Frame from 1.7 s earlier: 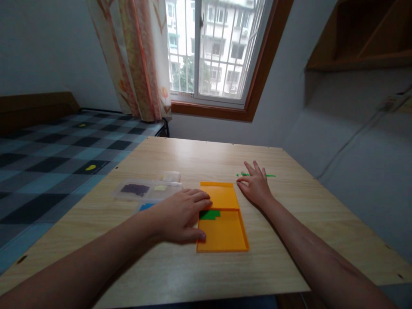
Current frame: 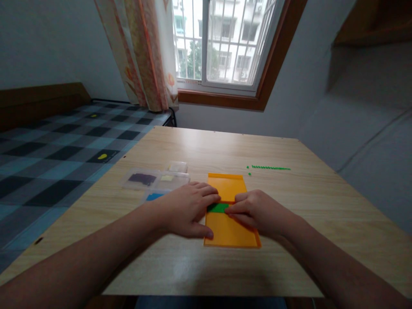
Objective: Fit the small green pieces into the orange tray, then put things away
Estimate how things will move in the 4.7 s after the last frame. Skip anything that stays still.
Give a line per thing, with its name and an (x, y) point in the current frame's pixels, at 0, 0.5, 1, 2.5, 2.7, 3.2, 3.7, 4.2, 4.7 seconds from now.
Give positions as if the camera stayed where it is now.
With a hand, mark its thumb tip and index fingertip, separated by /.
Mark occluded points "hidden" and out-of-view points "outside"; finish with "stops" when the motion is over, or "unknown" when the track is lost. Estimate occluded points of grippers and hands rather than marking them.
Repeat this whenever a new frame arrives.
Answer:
small green piece: (250, 174) (250, 174) (250, 174) (235, 221) (231, 217) (228, 212) (229, 212) hidden hidden
left hand: (216, 241)/(223, 204) (216, 241)/(223, 204) (215, 235)/(221, 202) (214, 237)/(221, 203) (214, 238)/(222, 203) (214, 238)/(222, 204) (214, 238)/(222, 204) (215, 222)/(221, 198) (213, 215)/(219, 197)
right hand: (231, 216)/(227, 220) (232, 215)/(228, 219) (255, 174)/(251, 172) (242, 224)/(235, 229) (238, 219)/(231, 224) (235, 215)/(230, 220) (235, 215)/(233, 222) (271, 162)/(266, 155) (252, 171)/(248, 169)

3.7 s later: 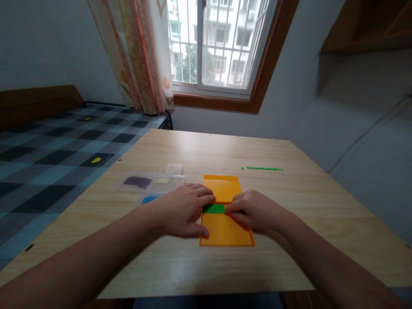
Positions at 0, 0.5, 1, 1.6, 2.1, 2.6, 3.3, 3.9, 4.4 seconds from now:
small green piece: (242, 168) (242, 168) (242, 168) (245, 169) (239, 195) (230, 217) (226, 209) (225, 208) hidden
left hand: (210, 239)/(217, 205) (211, 223)/(217, 200) (209, 216)/(215, 199) (209, 216)/(215, 201) (209, 228)/(217, 202) (209, 234)/(218, 204) (210, 236)/(218, 204) (209, 236)/(219, 204) (210, 232)/(219, 202)
right hand: (231, 216)/(228, 223) (265, 163)/(259, 157) (246, 172)/(243, 170) (244, 174)/(243, 172) (239, 192)/(235, 195) (235, 213)/(233, 219) (231, 211)/(232, 218) (230, 210)/(229, 217) (263, 161)/(259, 160)

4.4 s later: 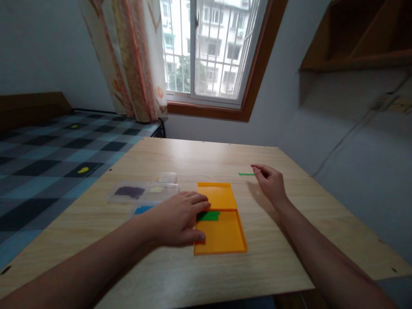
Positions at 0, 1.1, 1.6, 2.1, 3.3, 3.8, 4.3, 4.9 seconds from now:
small green piece: (240, 174) (237, 178) (237, 184) (238, 187) (228, 225) (226, 222) (226, 221) (227, 218)
left hand: (205, 240)/(213, 210) (217, 224)/(208, 226) unknown
right hand: (254, 168)/(250, 167) (238, 181)/(236, 180) (238, 185)/(237, 185) (239, 187)/(237, 189) (235, 230)/(234, 237) (231, 222)/(229, 228) (231, 223)/(228, 228) (231, 220)/(232, 226)

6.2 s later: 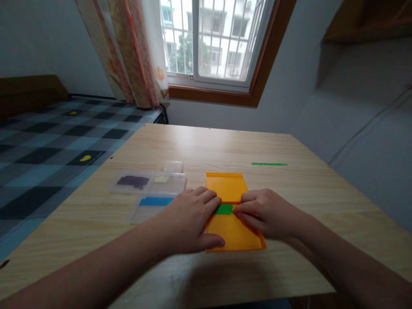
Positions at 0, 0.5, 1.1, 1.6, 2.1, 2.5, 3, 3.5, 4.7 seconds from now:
small green piece: hidden hidden (254, 163) (251, 164) (252, 172) (241, 215) (239, 218) (233, 213) hidden
left hand: (223, 244)/(221, 209) (223, 243)/(221, 210) (224, 239)/(223, 203) (226, 240)/(225, 202) (227, 237)/(225, 202) (225, 241)/(223, 205) (223, 242)/(225, 200) stops
right hand: (239, 215)/(236, 220) (238, 213)/(236, 220) (261, 166)/(258, 156) (253, 171)/(250, 165) (255, 172)/(253, 173) (246, 214)/(243, 220) (244, 218)/(240, 224) (239, 216)/(235, 220) (244, 200)/(240, 204)

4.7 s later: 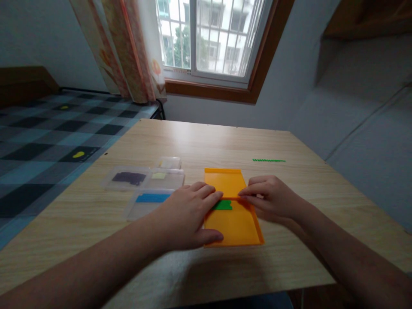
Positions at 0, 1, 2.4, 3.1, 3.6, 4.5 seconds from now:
small green piece: (254, 160) (252, 164) (250, 167) (234, 207) stops
left hand: (221, 238)/(223, 198) (221, 227)/(222, 195) (221, 230)/(222, 195) (223, 236)/(222, 197) stops
right hand: (242, 196)/(239, 201) (255, 167)/(252, 164) (251, 166)/(250, 168) (238, 206)/(237, 213) stops

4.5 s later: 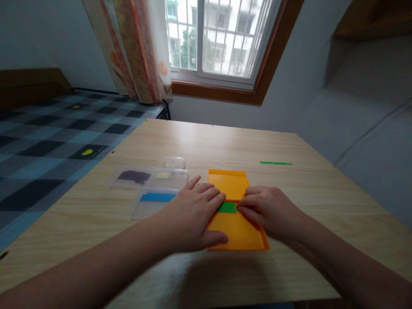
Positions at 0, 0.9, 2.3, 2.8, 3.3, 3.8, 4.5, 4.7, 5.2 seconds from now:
left hand: (228, 241)/(227, 200) (228, 240)/(227, 201) (233, 239)/(235, 205) (235, 255)/(240, 222) (239, 252)/(241, 218) (239, 253)/(240, 216) (230, 252)/(235, 219) (231, 252)/(234, 218) (231, 251)/(233, 215)

